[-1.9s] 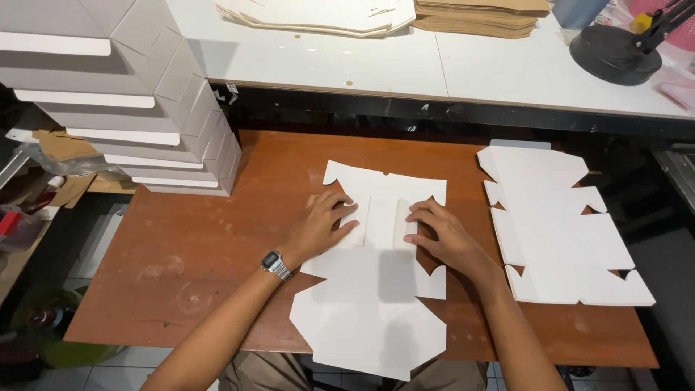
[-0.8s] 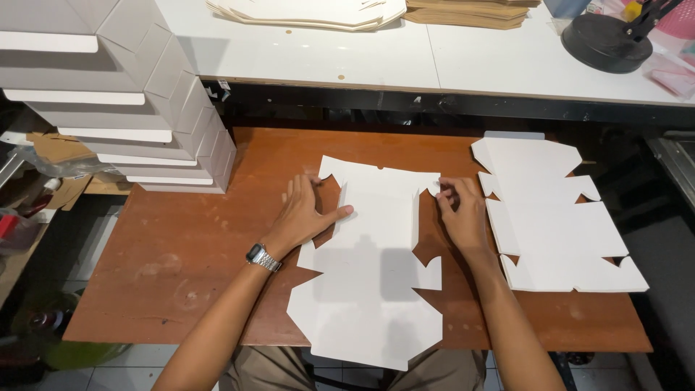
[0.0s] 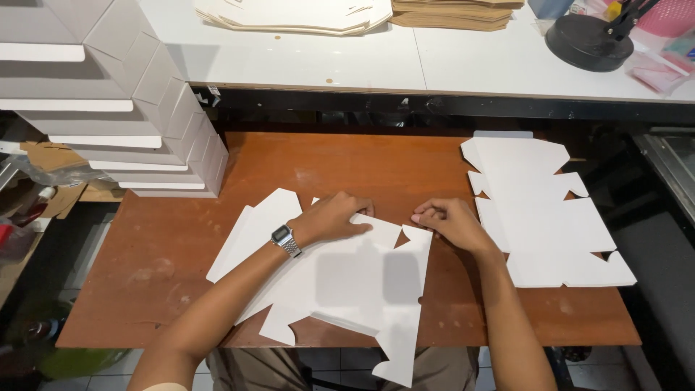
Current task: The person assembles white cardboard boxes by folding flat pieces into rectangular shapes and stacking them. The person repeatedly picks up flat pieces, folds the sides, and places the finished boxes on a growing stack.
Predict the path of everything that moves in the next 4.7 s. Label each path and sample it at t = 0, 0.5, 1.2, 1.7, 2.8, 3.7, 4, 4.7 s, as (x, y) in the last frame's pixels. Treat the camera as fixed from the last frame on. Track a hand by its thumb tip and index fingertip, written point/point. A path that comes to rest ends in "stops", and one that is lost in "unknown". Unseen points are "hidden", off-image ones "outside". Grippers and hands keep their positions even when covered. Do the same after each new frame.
white cardboard box (folded from flat blank): (331, 277) (342, 270) (337, 272) (336, 270) (334, 264) (335, 256) stops
left hand: (367, 228)/(367, 220) (366, 222)/(364, 218) (370, 221)/(362, 228) (372, 217)/(369, 212) (345, 204)/(353, 194) (366, 204)/(364, 207) (365, 203)/(363, 208) (372, 209)/(366, 212)
right hand: (418, 222)/(416, 214) (411, 211)/(410, 201) (396, 206)/(388, 207) (395, 207)/(386, 201) (407, 196)/(409, 197) (414, 198)/(406, 193) (409, 199)/(401, 196) (402, 197)/(392, 201)

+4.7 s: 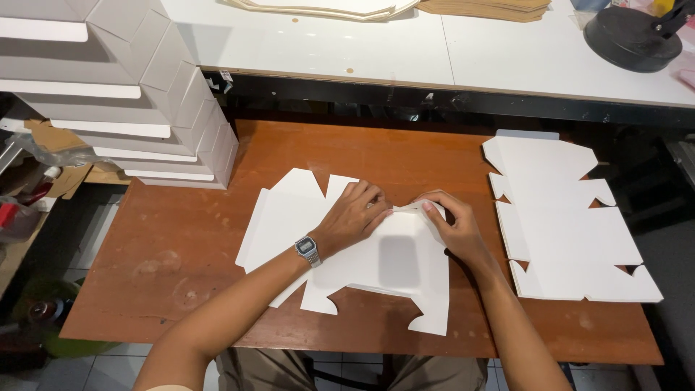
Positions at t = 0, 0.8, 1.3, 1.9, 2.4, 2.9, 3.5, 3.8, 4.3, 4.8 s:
white cardboard box (folded from flat blank): (347, 258) (347, 254) (374, 252) (339, 245) (337, 241) (339, 242) (338, 241) (339, 242) (340, 246) (337, 234)
left hand: (390, 212)/(382, 214) (389, 204)/(399, 194) (336, 191)/(344, 162) (358, 184)/(374, 161) (398, 229)/(405, 225) (398, 234)/(404, 227) (401, 234)/(405, 226) (403, 235)/(401, 221) (395, 214)/(399, 211) (319, 182)/(353, 163)
right hand: (423, 202)/(412, 204) (403, 201)/(396, 194) (457, 184)/(452, 171) (416, 228)/(410, 209) (420, 218)/(424, 213) (424, 208)/(430, 205) (418, 214)/(422, 209) (419, 218)/(417, 214) (419, 220)/(417, 211) (436, 205)/(438, 173)

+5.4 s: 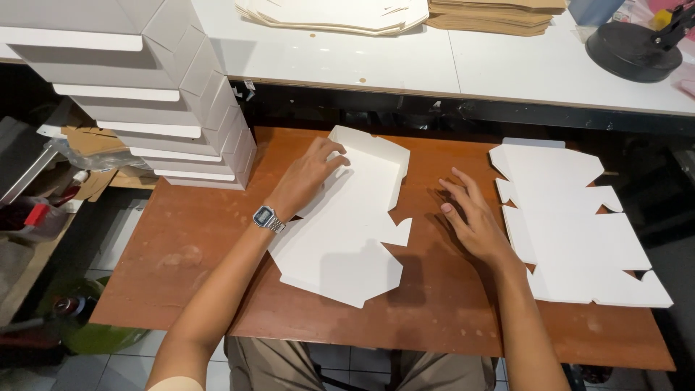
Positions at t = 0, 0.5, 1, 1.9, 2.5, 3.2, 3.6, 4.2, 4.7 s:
white cardboard box (folded from flat blank): (347, 217) (345, 222) (386, 180) (417, 199) (416, 199) (415, 196) (414, 194) (426, 254) (422, 256)
left hand: (315, 176)/(342, 171) (306, 168)/(319, 173) (356, 229)/(350, 217) (377, 239)/(375, 235) (380, 239)/(378, 237) (378, 243)/(378, 239) (384, 250)/(383, 239) (390, 306)/(381, 287) (388, 220)/(388, 204)
right hand: (443, 203)/(439, 182) (439, 204)/(434, 189) (434, 225)/(431, 212) (407, 239)/(406, 234) (400, 234)/(406, 236) (405, 233)/(398, 240) (389, 238)/(396, 250) (553, 148)/(521, 166) (473, 159)/(447, 178)

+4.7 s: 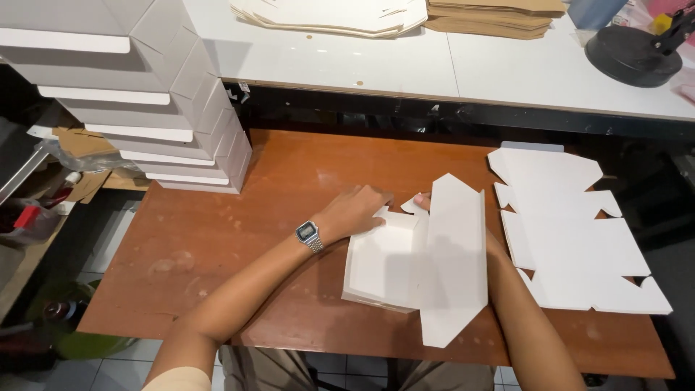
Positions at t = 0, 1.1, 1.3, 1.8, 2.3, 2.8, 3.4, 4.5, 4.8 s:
white cardboard box (folded from flat blank): (418, 261) (421, 271) (419, 271) (415, 270) (409, 266) (406, 187) (392, 183) (386, 193) (386, 192)
left hand: (383, 224)/(384, 207) (386, 222)/(390, 222) (385, 222)/(390, 221) (391, 223)/(392, 219) (393, 221)/(395, 211) (356, 182)/(353, 179) (357, 149)/(344, 168) (343, 204)/(358, 163) (340, 205)/(357, 161)
right hand: (471, 162)/(444, 182) (477, 172)/(450, 187) (477, 168)/(450, 183) (475, 164)/(447, 177) (470, 165)/(443, 177) (492, 162)/(462, 172) (447, 180)/(447, 168) (426, 203)/(425, 179) (422, 210)/(422, 179)

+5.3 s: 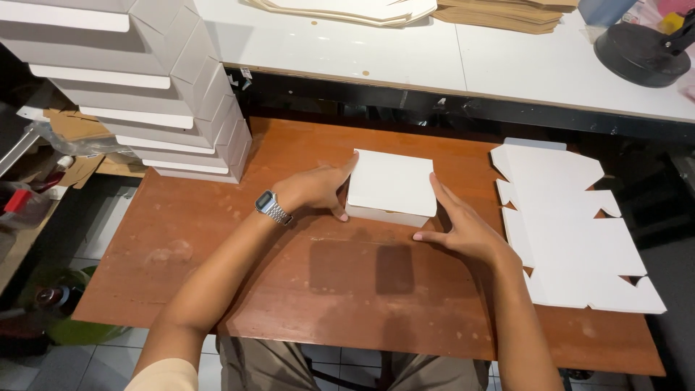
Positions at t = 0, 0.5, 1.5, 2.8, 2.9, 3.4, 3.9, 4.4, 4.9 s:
white cardboard box (folded from flat blank): (392, 186) (392, 188) (394, 195) (390, 236) (388, 236) (393, 194) (406, 186) (402, 187) (394, 181)
left hand: (341, 229)/(355, 155) (354, 228)/(356, 156) (361, 215)/(357, 167) (365, 200)/(378, 190) (365, 200)/(379, 190) (370, 202)/(359, 154) (385, 208)/(371, 169) (381, 223)/(365, 169) (376, 216)/(377, 173)
right hand: (415, 242)/(433, 176) (415, 237)/(427, 178) (444, 198)/(420, 173) (419, 231)/(411, 195) (418, 232)/(408, 199) (425, 202)/(431, 181) (379, 229)/(403, 175) (446, 189)/(462, 155) (382, 262)/(389, 185)

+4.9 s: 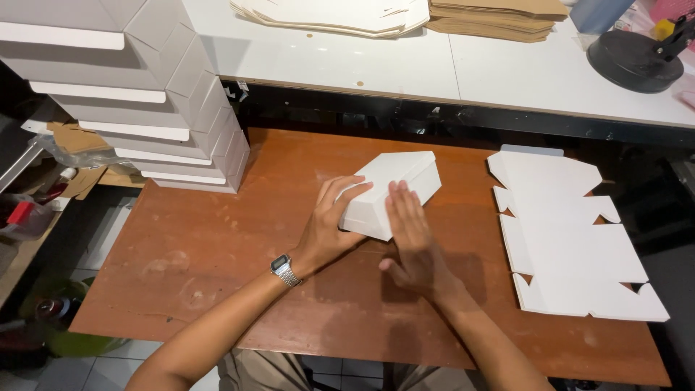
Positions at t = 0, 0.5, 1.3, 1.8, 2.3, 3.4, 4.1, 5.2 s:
white cardboard box (folded from flat blank): (389, 192) (401, 198) (378, 207) (381, 202) (397, 214) (405, 221) (388, 185) (269, 224)
left hand: (372, 227)/(372, 184) (379, 238)/(369, 185) (381, 233)/(373, 197) (371, 225)/(355, 173) (370, 221)/(382, 202) (393, 256)/(380, 207) (368, 216)/(363, 181) (308, 275)/(287, 223)
right hand: (378, 274)/(384, 196) (496, 204)/(472, 156) (406, 262)/(411, 187) (437, 293)/(434, 189) (458, 194)/(448, 168) (432, 217)/(462, 161) (428, 253)/(438, 168) (398, 227)/(401, 194)

